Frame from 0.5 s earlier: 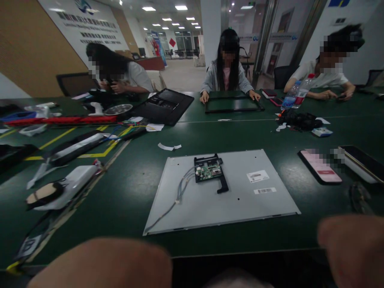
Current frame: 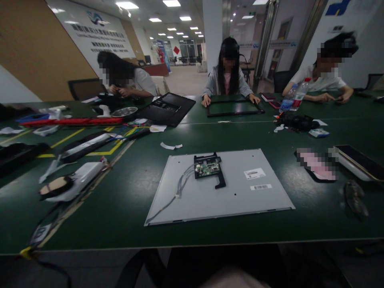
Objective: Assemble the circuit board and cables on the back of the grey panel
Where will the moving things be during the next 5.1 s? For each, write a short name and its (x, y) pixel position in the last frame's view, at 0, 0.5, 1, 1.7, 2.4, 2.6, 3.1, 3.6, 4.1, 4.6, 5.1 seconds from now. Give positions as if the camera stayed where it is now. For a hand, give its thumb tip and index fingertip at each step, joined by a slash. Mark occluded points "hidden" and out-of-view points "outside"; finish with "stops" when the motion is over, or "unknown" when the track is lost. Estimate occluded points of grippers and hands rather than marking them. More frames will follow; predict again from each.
circuit board in black bracket: (207, 168) (207, 168) (209, 170) (220, 174) (226, 180) (227, 179) (228, 179) (227, 178) (228, 178) (228, 178) (231, 179)
long white tape strip: (167, 146) (167, 146) (167, 146) (167, 146) (167, 146) (167, 146) (167, 146) (166, 145) (167, 144) (182, 152) (204, 162)
short white tape piece: (179, 146) (179, 146) (179, 146) (179, 146) (179, 146) (179, 146) (179, 146) (181, 145) (181, 145) (181, 143) (209, 159)

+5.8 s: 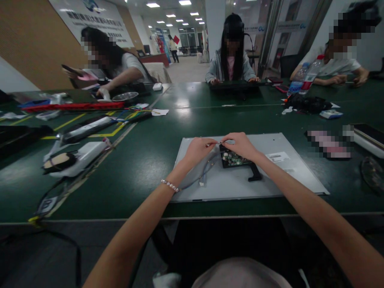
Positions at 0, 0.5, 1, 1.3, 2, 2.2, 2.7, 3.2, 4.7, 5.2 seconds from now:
long white tape strip: (214, 144) (212, 139) (213, 141) (213, 141) (213, 141) (213, 141) (213, 144) (204, 136) (211, 165) (212, 168)
short white tape piece: (219, 143) (238, 135) (241, 143) (243, 142) (247, 141) (248, 140) (246, 139) (242, 139) hidden hidden
left hand: (213, 145)/(218, 145) (214, 147)/(216, 145) (227, 163)/(227, 140) (227, 168)/(229, 140) (226, 165)/(228, 137) (215, 143)/(215, 128) (213, 147)/(217, 139) (206, 140)/(206, 136) (212, 175)/(218, 167) (211, 175)/(214, 167)
right hand: (224, 143)/(220, 145) (240, 137)/(235, 138) (242, 142)/(238, 145) (243, 144)/(239, 146) (242, 143)/(240, 147) (242, 142)/(240, 145) (241, 139)/(238, 143) (236, 138)/(232, 141) (217, 200)/(211, 179) (221, 198)/(214, 182)

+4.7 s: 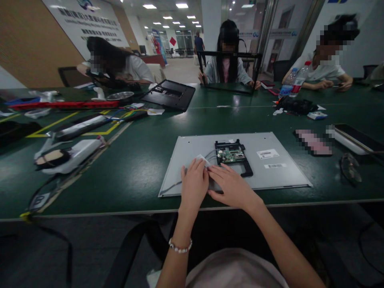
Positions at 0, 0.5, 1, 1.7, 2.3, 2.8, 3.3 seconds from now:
grey metal panel: (229, 162) (229, 162) (229, 162) (219, 160) (188, 156) (174, 156) (173, 156)
circuit board in black bracket: (230, 153) (230, 153) (230, 153) (230, 153) (230, 153) (172, 151) (165, 143)
long white tape strip: (203, 159) (204, 161) (206, 162) (161, 126) stops
left hand: (205, 171)/(211, 163) (204, 170)/(208, 163) (210, 171)/(208, 163) (200, 169)/(200, 160) (198, 169)/(200, 161) (188, 163)/(183, 150) (179, 148)/(171, 139)
right hand: (209, 193)/(204, 174) (212, 191)/(207, 177) (256, 167)/(250, 159) (259, 169)/(257, 157) (217, 167)/(217, 152) (199, 166)/(202, 151) (198, 166)/(201, 152)

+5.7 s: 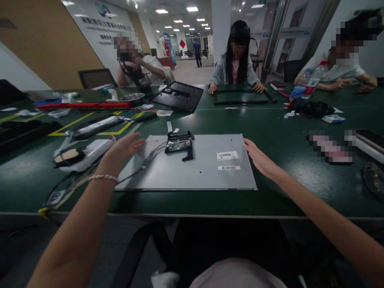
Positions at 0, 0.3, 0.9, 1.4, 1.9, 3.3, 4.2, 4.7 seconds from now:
grey metal panel: (194, 161) (197, 161) (220, 166) (233, 168) stops
left hand: (139, 136)/(142, 136) (141, 136)/(144, 137) (160, 141)/(163, 139) (180, 146)/(180, 139) (196, 152)/(191, 143) (199, 158)/(199, 151) (201, 159)/(198, 147) (200, 159)/(197, 147)

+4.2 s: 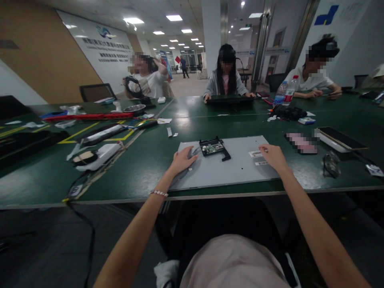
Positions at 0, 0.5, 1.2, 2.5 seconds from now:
circuit board in black bracket: (212, 148) (212, 148) (212, 148) (224, 156)
left hand: (197, 155)/(194, 147) (196, 155)/(193, 147) (197, 154)/(193, 146) (223, 167)/(216, 146)

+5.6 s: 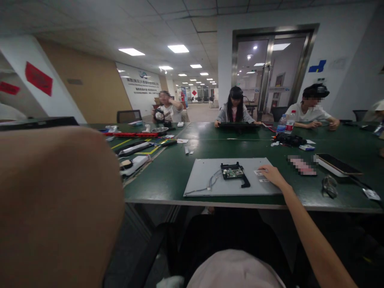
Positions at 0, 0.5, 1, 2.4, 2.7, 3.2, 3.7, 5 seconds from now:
short white tape piece: (191, 152) (191, 152) (191, 152) hidden hidden (235, 152) (240, 157) (237, 163)
right hand: (262, 171)/(257, 171) (262, 171)/(257, 170) (260, 171)/(256, 170) (259, 172)/(254, 170) (259, 172)/(254, 170) (236, 159)/(233, 152) (242, 157)/(240, 158) (238, 163)/(234, 163)

